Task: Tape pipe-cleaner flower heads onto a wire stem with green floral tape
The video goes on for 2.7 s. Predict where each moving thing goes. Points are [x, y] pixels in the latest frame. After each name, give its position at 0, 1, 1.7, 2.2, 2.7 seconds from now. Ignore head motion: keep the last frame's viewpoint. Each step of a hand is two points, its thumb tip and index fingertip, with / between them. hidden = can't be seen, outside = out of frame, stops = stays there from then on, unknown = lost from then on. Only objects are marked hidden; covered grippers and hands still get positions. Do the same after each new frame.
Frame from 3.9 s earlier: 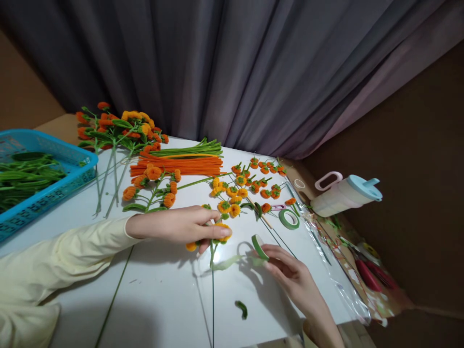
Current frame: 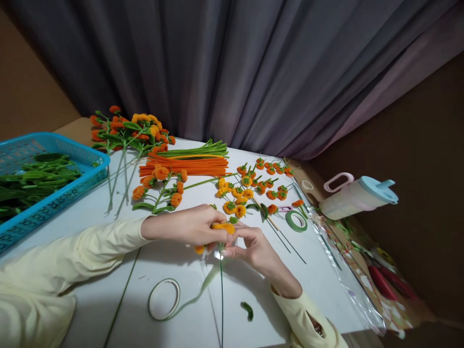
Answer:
wire stem with yellow-orange flower heads: [220, 242] [225, 243] [228, 244] [227, 251] [225, 253]
left hand: [232, 239]/[217, 242] [244, 221]/[234, 232] [234, 256]/[236, 230] [227, 256]/[233, 240] [227, 251]/[224, 253]
right hand: [220, 253]/[225, 253] [226, 256]/[216, 255] [227, 259]/[233, 263] [228, 258]/[225, 263] [226, 263]/[220, 266]

